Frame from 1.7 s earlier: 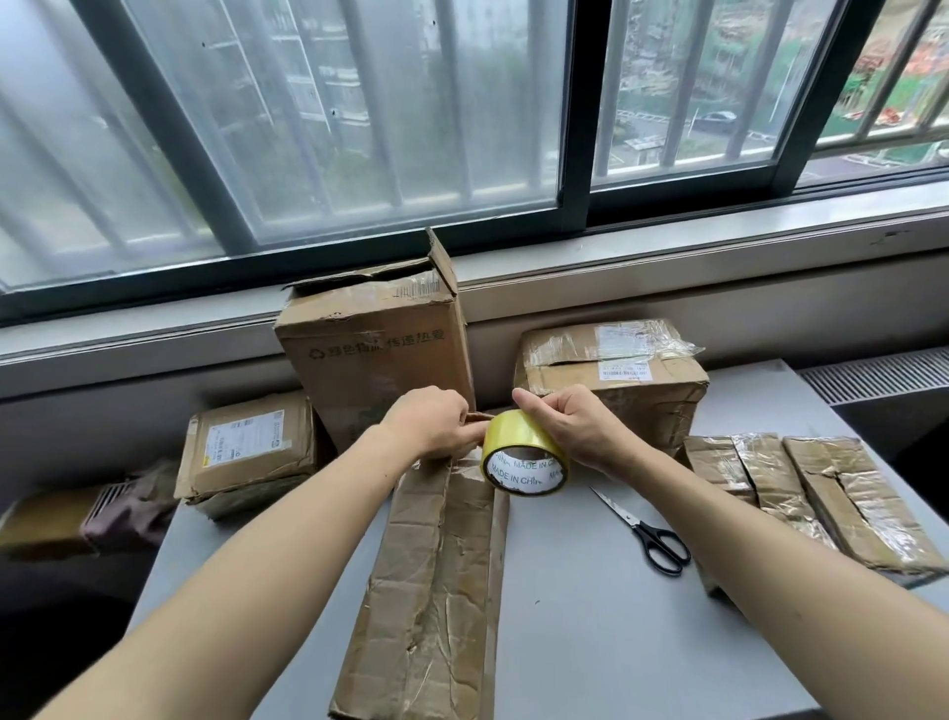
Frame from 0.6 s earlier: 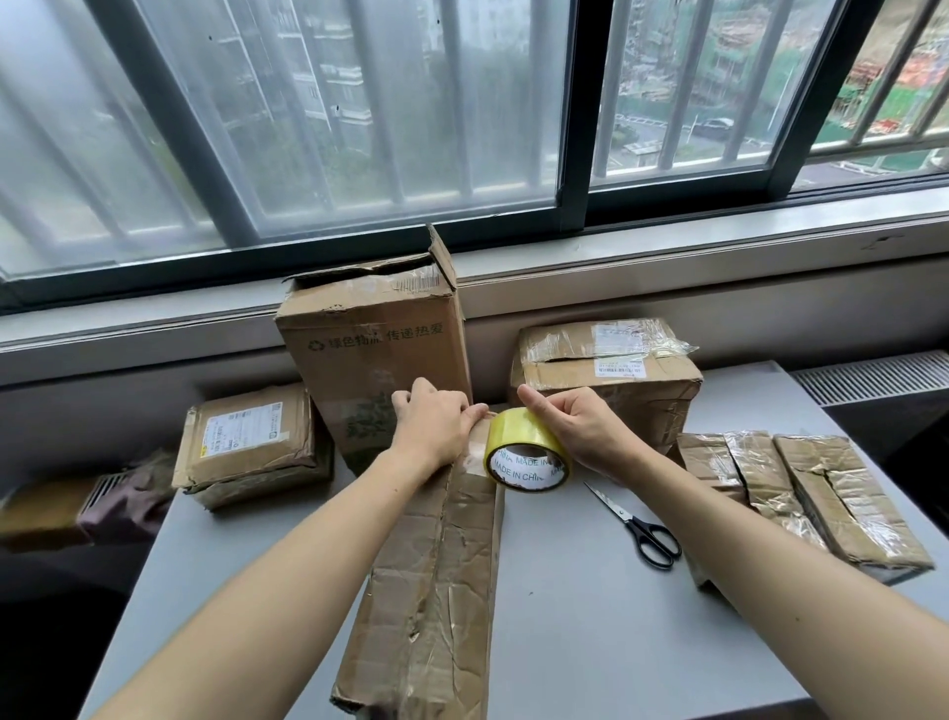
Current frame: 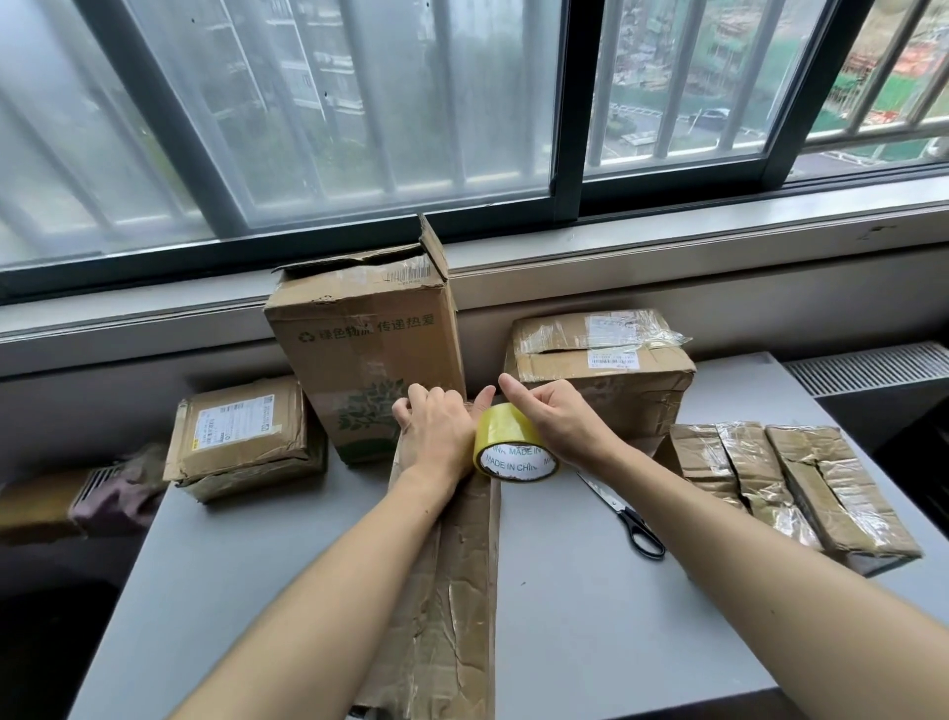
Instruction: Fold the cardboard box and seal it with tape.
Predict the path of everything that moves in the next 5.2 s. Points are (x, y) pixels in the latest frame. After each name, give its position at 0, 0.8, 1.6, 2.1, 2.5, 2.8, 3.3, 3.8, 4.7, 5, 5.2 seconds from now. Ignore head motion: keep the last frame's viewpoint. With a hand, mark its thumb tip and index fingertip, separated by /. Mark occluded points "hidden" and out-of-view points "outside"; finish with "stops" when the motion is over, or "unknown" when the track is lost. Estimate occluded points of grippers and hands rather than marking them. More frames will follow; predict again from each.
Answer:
narrow brown cardboard box: (445, 564) (435, 565) (431, 569) (425, 570) (416, 542) (394, 526) (395, 521) (417, 533) (406, 521) (397, 492) (388, 484)
yellowish roll of packing tape: (515, 444) (547, 470) (505, 489) (520, 496) (521, 496) (512, 502) (511, 501) (526, 508) (524, 506) (497, 531) (460, 549)
black-handled scissors: (629, 520) (629, 520) (629, 520) (629, 520) (629, 520) (629, 520) (629, 520) (603, 495) (557, 473) (556, 460) (544, 467)
left hand: (486, 390)/(452, 420) (504, 410)/(455, 418) (513, 436)/(465, 401) (495, 470)/(422, 404) (487, 452)/(467, 393) (483, 459)/(463, 399) (486, 449)/(470, 403) (512, 429)/(503, 395) (467, 481)/(455, 457) (444, 487)/(454, 459) (414, 485)/(429, 457)
right hand: (498, 379)/(543, 421) (522, 418)/(570, 457) (499, 446)/(522, 493) (509, 453)/(550, 489) (508, 449)/(541, 492) (499, 464)/(529, 496) (507, 455)/(518, 491) (621, 517)/(623, 500) (565, 490)/(567, 488) (575, 484)/(554, 475) (559, 492)/(540, 486)

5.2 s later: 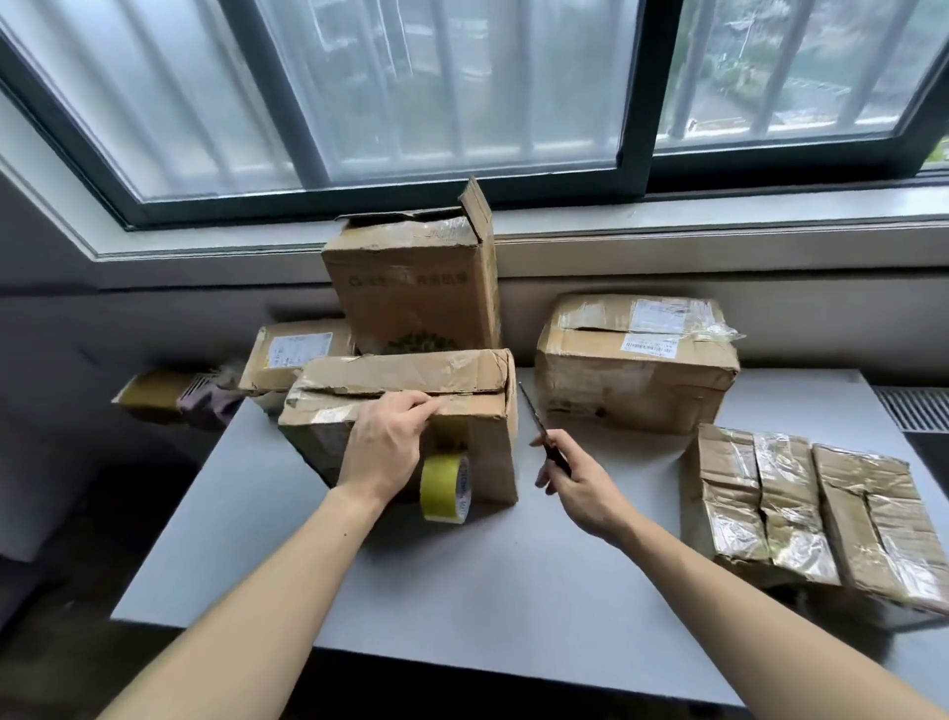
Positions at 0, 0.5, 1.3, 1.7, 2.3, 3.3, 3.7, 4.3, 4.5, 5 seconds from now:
yellowish roll of packing tape: (445, 488) (439, 496) (445, 501) (444, 502) (439, 501) (423, 518) (445, 525) (436, 519) (418, 521) (406, 525)
black-handled scissors: (544, 435) (486, 466) (512, 487) (502, 476) (503, 473) (539, 539) stops
left hand: (417, 424)/(435, 403) (431, 462)/(413, 460) (447, 463)/(440, 458) (453, 465)/(442, 463) (446, 458)/(426, 474) (448, 450)/(415, 471) (463, 485)/(460, 487) (431, 491)/(428, 494) (403, 488)/(400, 500) (366, 468)/(370, 478)
right hand: (553, 461)/(532, 450) (512, 494)/(491, 475) (496, 506)/(526, 500) (487, 492)/(513, 488) (494, 497)/(522, 480) (572, 539)/(563, 532) (573, 541)/(568, 536) (438, 512)/(452, 516) (414, 509)/(430, 516) (378, 479)/(397, 506)

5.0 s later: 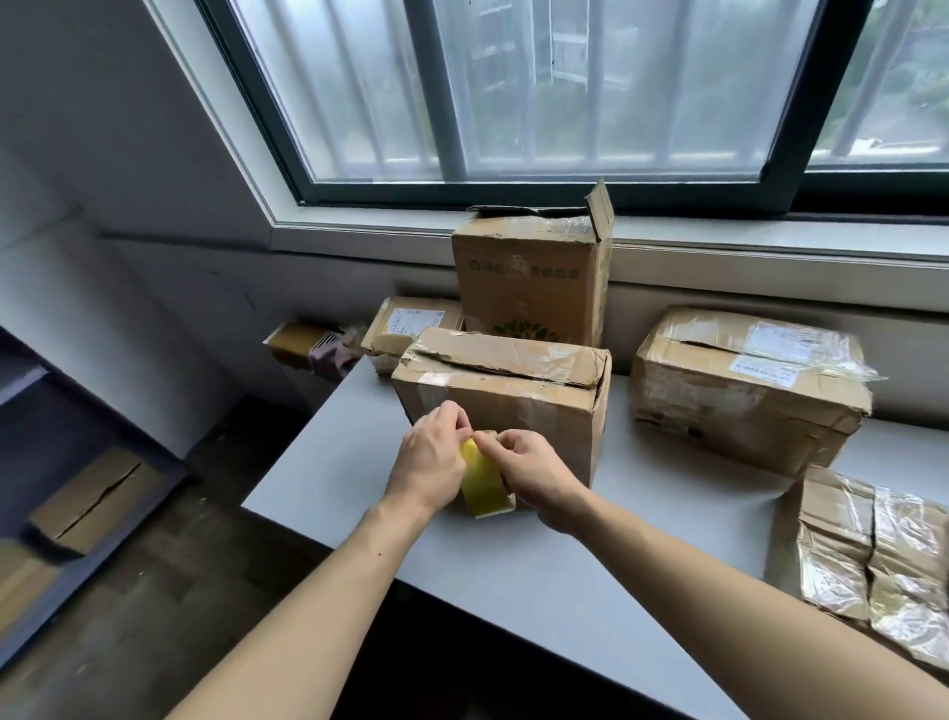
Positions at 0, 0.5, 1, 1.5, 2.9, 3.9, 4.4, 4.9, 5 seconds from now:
narrow brown cardboard box: (504, 398) (504, 398) (504, 398) (493, 394) (526, 454) stops
yellowish roll of packing tape: (486, 478) (444, 425) (404, 411) (447, 435) (498, 407) (454, 408) (467, 417) (456, 415) (452, 414)
left hand: (461, 423)/(463, 432) (430, 378)/(428, 388) (395, 322)/(396, 322) (434, 400)/(465, 325) (456, 328)/(461, 353) (454, 383)/(447, 401) (467, 428)/(455, 427) (459, 419)/(444, 418) (455, 378)/(460, 384)
right hand: (470, 433)/(481, 462) (430, 419)/(430, 418) (410, 356)/(415, 367) (459, 374)/(454, 385) (484, 351)/(481, 367) (450, 367)/(453, 381) (453, 361)/(491, 412) (459, 363)/(471, 410) (462, 359)/(480, 409)

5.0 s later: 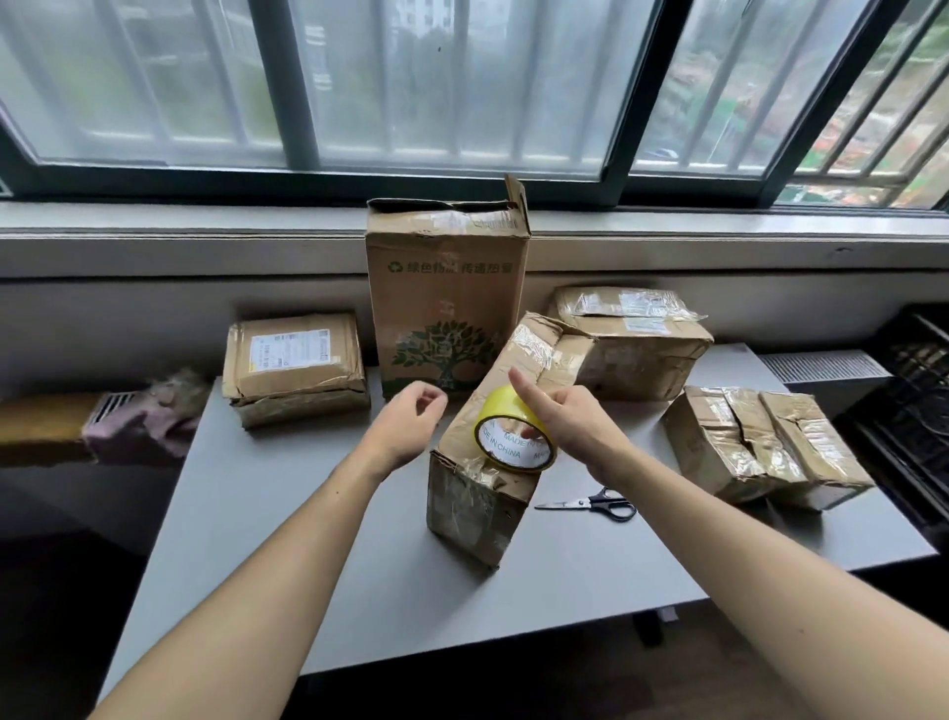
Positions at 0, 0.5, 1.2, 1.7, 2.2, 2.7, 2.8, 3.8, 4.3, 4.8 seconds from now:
narrow brown cardboard box: (501, 453) (519, 450) (520, 447) (514, 453) (506, 435) (514, 434) (513, 433) (502, 413) (511, 413) (532, 409)
yellowish roll of packing tape: (516, 430) (520, 432) (556, 443) (562, 442) (582, 467) (599, 499) (593, 502) (556, 516) stops
left hand: (444, 397)/(444, 402) (543, 493)/(480, 399) (535, 483)/(486, 403) (537, 492)/(494, 411) (534, 485)/(526, 414) (535, 492)/(540, 432) (532, 504)/(537, 434) (509, 476)/(508, 443) (533, 455)/(523, 436) (593, 468)/(588, 447)
right hand: (509, 368)/(550, 414) (519, 376)/(544, 426) (535, 392)/(568, 437) (543, 378)/(593, 435) (570, 407)/(602, 457) (580, 444)/(636, 480) (577, 452)/(630, 488) (563, 474)/(581, 513) (616, 510)/(604, 495) (620, 511)/(607, 498)

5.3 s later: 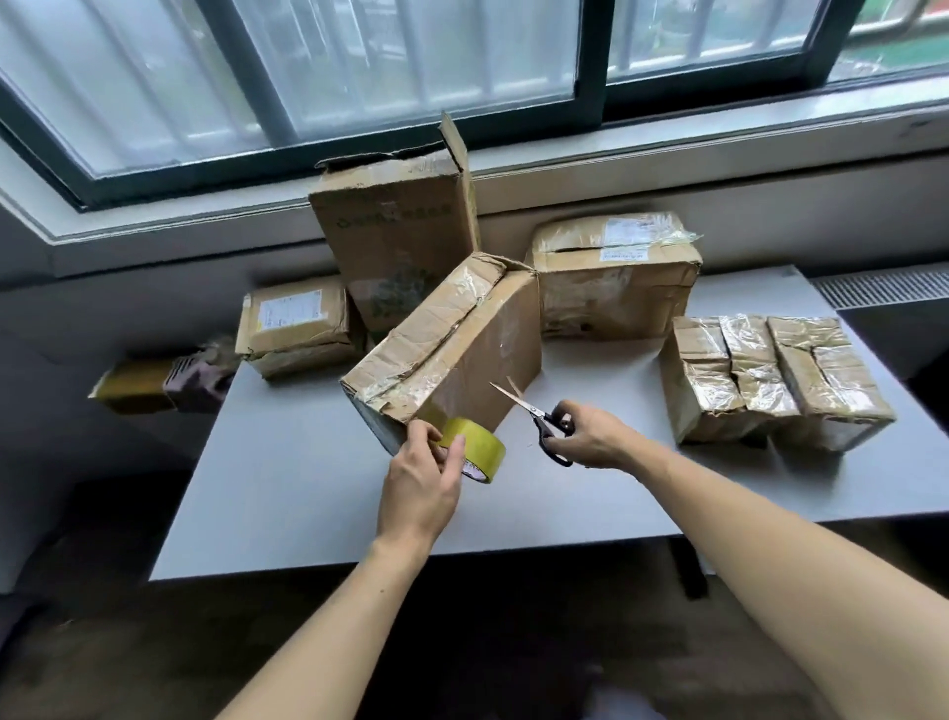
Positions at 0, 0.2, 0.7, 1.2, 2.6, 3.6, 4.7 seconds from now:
yellowish roll of packing tape: (472, 450) (468, 449) (438, 448) (426, 458) (434, 480) (428, 501) (476, 426)
black-handled scissors: (540, 417) (534, 412) (507, 395) (485, 391) (458, 418) (501, 446) (542, 465)
left hand: (460, 435)/(440, 441) (466, 440)/(434, 443) (428, 420)/(399, 430) (421, 419)/(393, 431) (427, 435)/(419, 441) (418, 466)/(422, 469) (448, 391)/(453, 393)
right hand: (545, 436)/(553, 428) (541, 433)/(540, 422) (515, 408)/(514, 406) (494, 396)/(490, 398) (471, 424)/(465, 419) (515, 457)/(506, 436) (463, 426)/(464, 438)

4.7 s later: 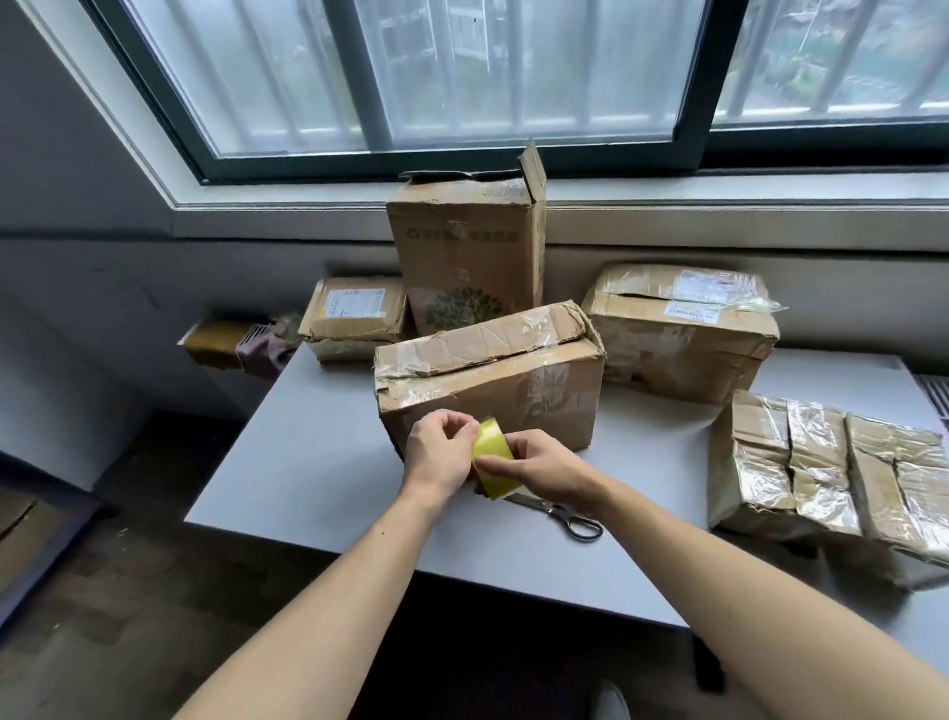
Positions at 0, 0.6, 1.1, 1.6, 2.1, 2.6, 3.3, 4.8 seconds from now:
narrow brown cardboard box: (492, 383) (492, 383) (492, 383) (492, 383) (492, 383) (492, 383) (507, 394) (476, 404)
yellowish roll of packing tape: (494, 459) (503, 439) (476, 340) (426, 333) (454, 345) (463, 343) (488, 333) (552, 335)
left hand: (471, 420)/(475, 424) (338, 286)/(344, 289) (288, 361)/(285, 363) (348, 407)/(345, 410) (405, 415)/(400, 413) (364, 346)/(367, 354) (427, 319)/(424, 339) (465, 325)/(445, 363)
right hand: (476, 459)/(476, 470) (455, 394)/(517, 410) (420, 320)/(483, 317) (369, 313)/(422, 316) (413, 323)/(457, 324) (423, 315)/(470, 319) (449, 292)/(499, 310) (520, 290)/(562, 314)

